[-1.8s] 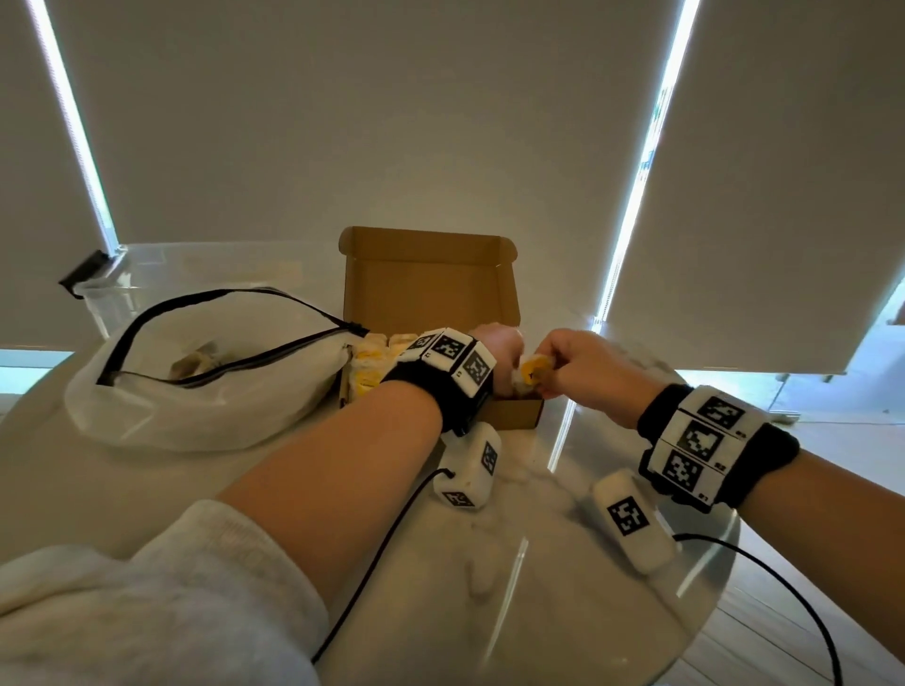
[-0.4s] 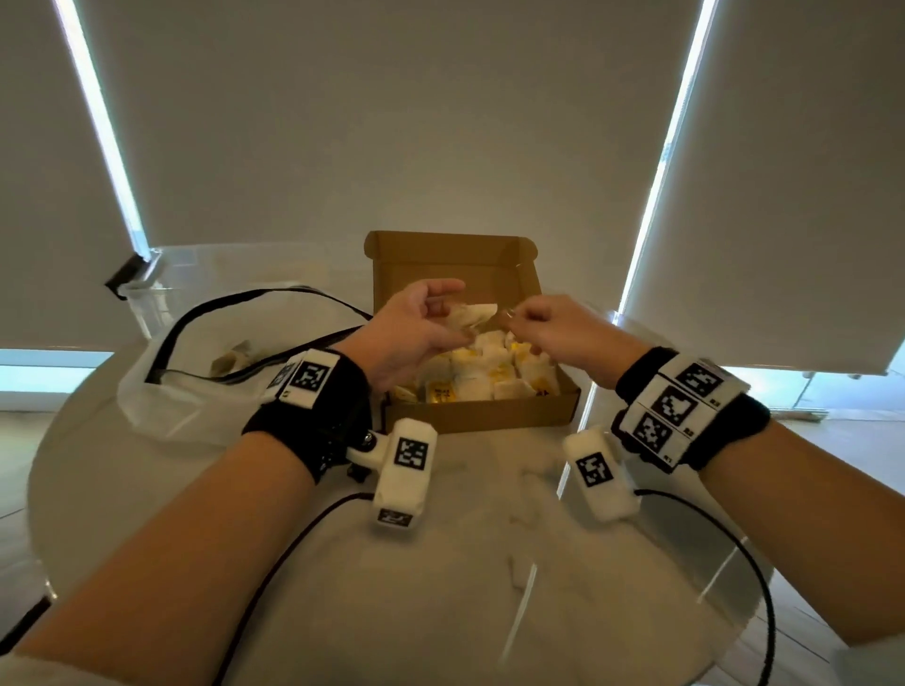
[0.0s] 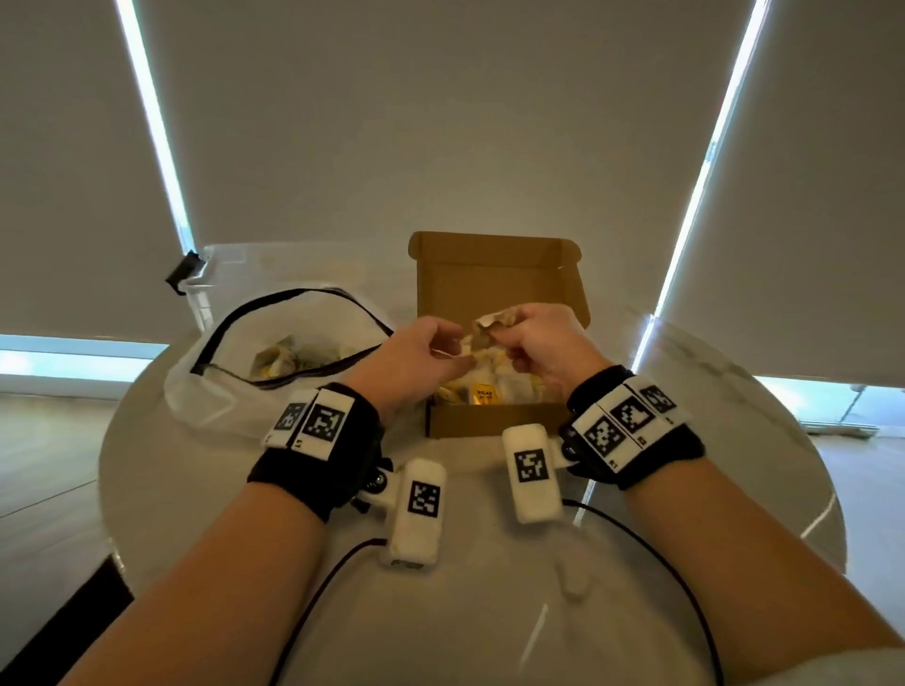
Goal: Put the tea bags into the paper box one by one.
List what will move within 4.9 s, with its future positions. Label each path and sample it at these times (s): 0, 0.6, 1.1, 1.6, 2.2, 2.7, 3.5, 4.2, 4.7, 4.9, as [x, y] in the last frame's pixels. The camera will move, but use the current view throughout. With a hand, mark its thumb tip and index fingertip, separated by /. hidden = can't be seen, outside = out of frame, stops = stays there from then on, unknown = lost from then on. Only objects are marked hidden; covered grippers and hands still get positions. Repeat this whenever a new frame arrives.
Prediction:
white tea bag with yellow tag: [489, 328] [471, 336] [470, 335] [470, 335] [470, 335] [470, 335] hidden hidden hidden hidden
white tea bag with yellow tag: hidden hidden hidden hidden hidden [284, 352] [422, 264] [514, 313] [501, 323] [477, 299]
white tea bag with yellow tag: hidden hidden hidden hidden hidden hidden hidden [477, 322] [464, 339] [460, 345]
translucent bag with black zipper: [276, 362] [276, 362] [276, 362] [304, 371] [298, 345] [294, 345] [285, 355] stops
left hand: [475, 357]/[466, 327] [476, 390]/[434, 339] [432, 317]/[454, 291] [264, 414]/[274, 361] [279, 388]/[254, 313] [275, 402]/[259, 325] [342, 246]/[357, 234] [487, 323]/[502, 306] [499, 315]/[505, 323] [473, 303]/[470, 307]
right hand: [487, 334]/[483, 330] [479, 346]/[483, 331] [484, 324]/[482, 317] [301, 365]/[274, 366] [274, 366]/[270, 335] [298, 346]/[292, 350] [407, 307]/[396, 279] [518, 310]/[502, 309] [494, 321]/[486, 300] [500, 290]/[471, 303]

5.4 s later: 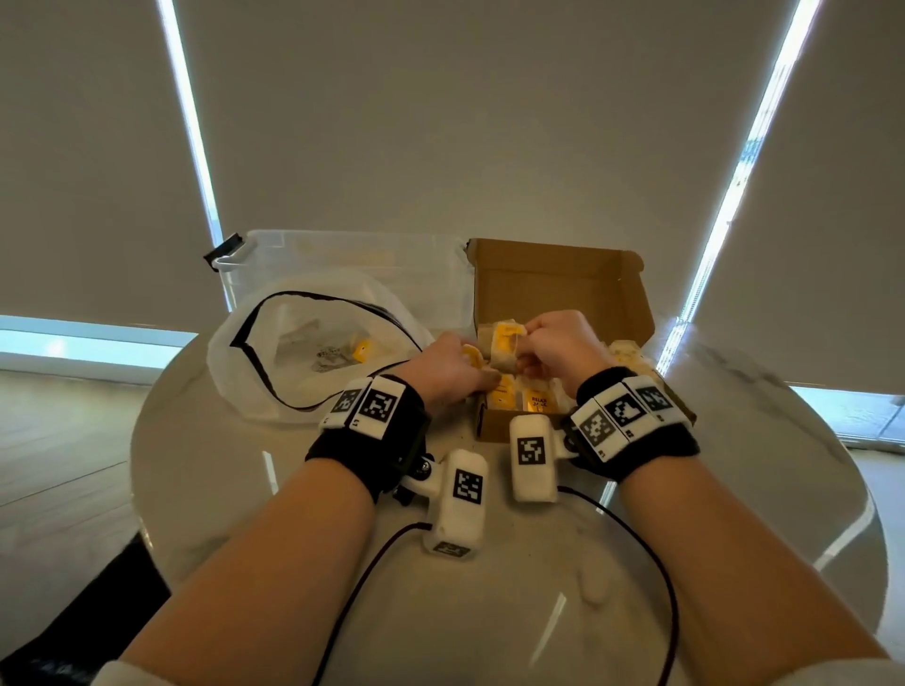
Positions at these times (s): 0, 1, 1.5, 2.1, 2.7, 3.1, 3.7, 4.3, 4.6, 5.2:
white tea bag with yellow tag: [471, 355] [507, 317] [497, 343] [496, 344] [496, 344] [496, 344] [496, 344] [496, 344] hidden hidden
tea bag with green tag: hidden hidden hidden [465, 332] [507, 310] [519, 309] [524, 330] [493, 357] [495, 350] [495, 350]
left hand: [503, 373]/[490, 362] [498, 322]/[492, 307] [491, 370]/[482, 348] [440, 271]/[479, 294] [453, 272]/[487, 304] [509, 311]/[526, 314] [499, 357]/[500, 339] [485, 363]/[493, 344] [358, 303]/[390, 279] [287, 357]/[324, 344]
right hand: [519, 346]/[511, 340] [513, 309]/[514, 308] [501, 347]/[509, 322] [497, 292]/[497, 303] [518, 306]/[513, 300] [516, 322]/[498, 320] [527, 323]/[528, 319] [496, 350]/[500, 350] [479, 304]/[476, 309] [349, 354]/[357, 343]

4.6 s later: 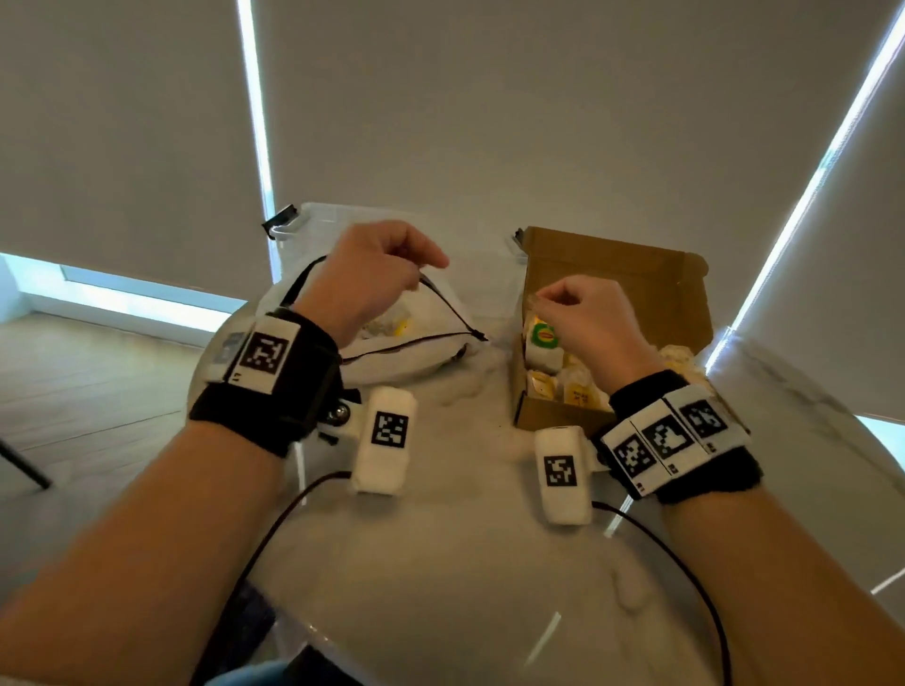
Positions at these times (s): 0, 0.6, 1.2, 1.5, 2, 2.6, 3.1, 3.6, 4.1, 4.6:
white tea bag with yellow tag: hidden hidden [406, 339] [404, 342] [396, 287] [521, 277] [541, 308] [545, 295] [555, 295] [567, 333]
left hand: [410, 281]/[445, 260] [334, 329]/[370, 320] [394, 361]/[354, 297] [393, 365]/[352, 295] [391, 359]/[368, 291] [558, 275]/[555, 276] [524, 270]/[561, 284] [534, 269]/[557, 290] [534, 294]/[530, 297] [517, 316]/[528, 314]
right hand: [530, 294]/[526, 299] [391, 333]/[399, 323] [404, 346]/[420, 328] [396, 343]/[418, 337] [385, 299]/[384, 290] [517, 309]/[506, 283] [538, 312]/[564, 282] [547, 306]/[552, 301] [554, 306]/[556, 284] [570, 327]/[572, 301]

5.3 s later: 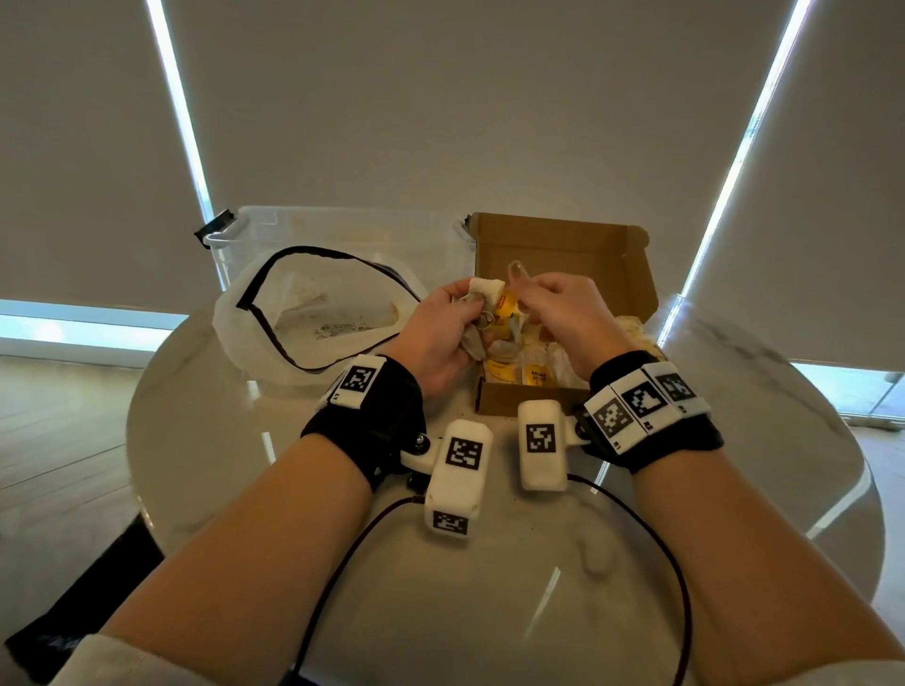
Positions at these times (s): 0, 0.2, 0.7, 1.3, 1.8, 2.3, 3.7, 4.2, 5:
white tea bag with yellow tag: [493, 297] [488, 288] [488, 280] [513, 340] [504, 355] hidden hidden hidden hidden
white tea bag with yellow tag: [472, 341] [473, 336] [474, 344] [470, 347] [461, 335] [473, 329] [502, 353] stops
white tea bag with yellow tag: hidden hidden hidden hidden [460, 308] [459, 346] [465, 319] [491, 306] [500, 287]
left hand: [477, 297]/[491, 282] [470, 294]/[487, 281] [484, 291]/[505, 286] [475, 305]/[493, 326] [442, 258]/[477, 292] [447, 248]/[501, 298] [462, 321]/[471, 270] [497, 322]/[473, 279] [505, 300]/[486, 264]
right hand: [509, 268]/[503, 294] [503, 300]/[503, 289] [492, 287]/[490, 280] [514, 326]/[512, 318] [495, 329]/[496, 329] [481, 310]/[486, 311] [499, 358]/[513, 338] [505, 295]/[500, 305] [511, 288]/[507, 286]

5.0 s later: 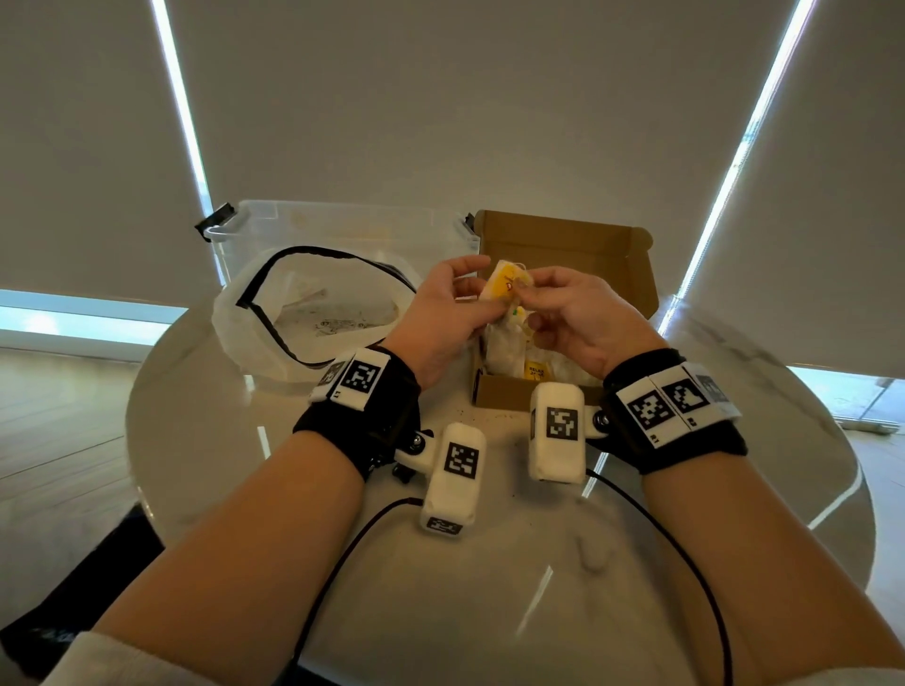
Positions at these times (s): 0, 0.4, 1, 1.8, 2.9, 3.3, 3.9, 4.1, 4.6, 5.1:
white tea bag with yellow tag: [503, 284] [542, 311] [553, 301] stops
tea bag with yellow TEA tag: hidden hidden hidden [393, 312] [387, 316] [384, 329] [399, 325] [387, 326] [379, 334] [389, 335]
translucent bag with black zipper: [317, 314] [317, 314] [317, 314] [358, 318] [381, 311] [381, 319] [391, 321] [391, 319] [395, 321] [390, 314]
left hand: [506, 298]/[488, 261] [487, 354]/[494, 318] [343, 248]/[379, 227] [286, 315]/[323, 304] [344, 298]/[355, 308] [359, 359]/[333, 308] [344, 325]/[364, 306] [331, 316]/[368, 311] [374, 349]/[368, 294] [376, 361]/[359, 298]
right hand: [512, 286]/[508, 284] [546, 307]/[549, 299] [558, 296]/[582, 250] [390, 329]/[387, 305] [393, 321]/[387, 319] [403, 339]/[384, 310] [409, 338]/[405, 304] [429, 327]/[421, 304] [379, 339]/[387, 319] [393, 337]/[391, 321]

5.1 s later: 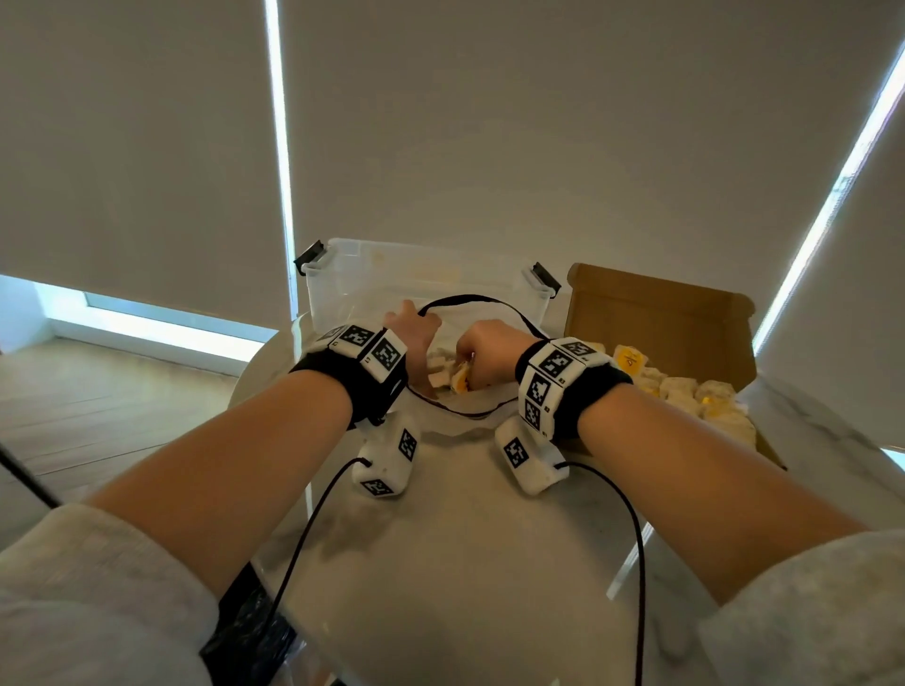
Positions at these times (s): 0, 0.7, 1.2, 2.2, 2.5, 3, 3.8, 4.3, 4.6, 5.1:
tea bag with yellow TEA tag: [458, 376] [543, 302] [646, 301] [538, 345] [546, 336] [568, 325] [622, 374] [667, 368] [651, 367] [666, 364]
white tea bag: hidden [529, 346] [608, 314] [517, 371] [525, 358] [535, 346] [542, 484] [475, 442] [541, 389] [555, 389]
left hand: [444, 401]/[432, 338] [460, 280]/[488, 273] [646, 328]/[624, 306] [546, 333]/[554, 341] [537, 306]/[546, 336] [537, 299]/[556, 319] [568, 474]/[547, 449] [516, 448]/[488, 430] [599, 372]/[579, 383] [580, 358]/[574, 378]
right hand: [462, 379]/[460, 363] [534, 321]/[536, 304] [625, 314]/[604, 299] [538, 355]/[535, 349] [547, 342]/[548, 332] [576, 329]/[581, 317] [629, 370]/[629, 363] [679, 383]/[672, 371] [656, 382]/[656, 375] [669, 376]/[662, 374]

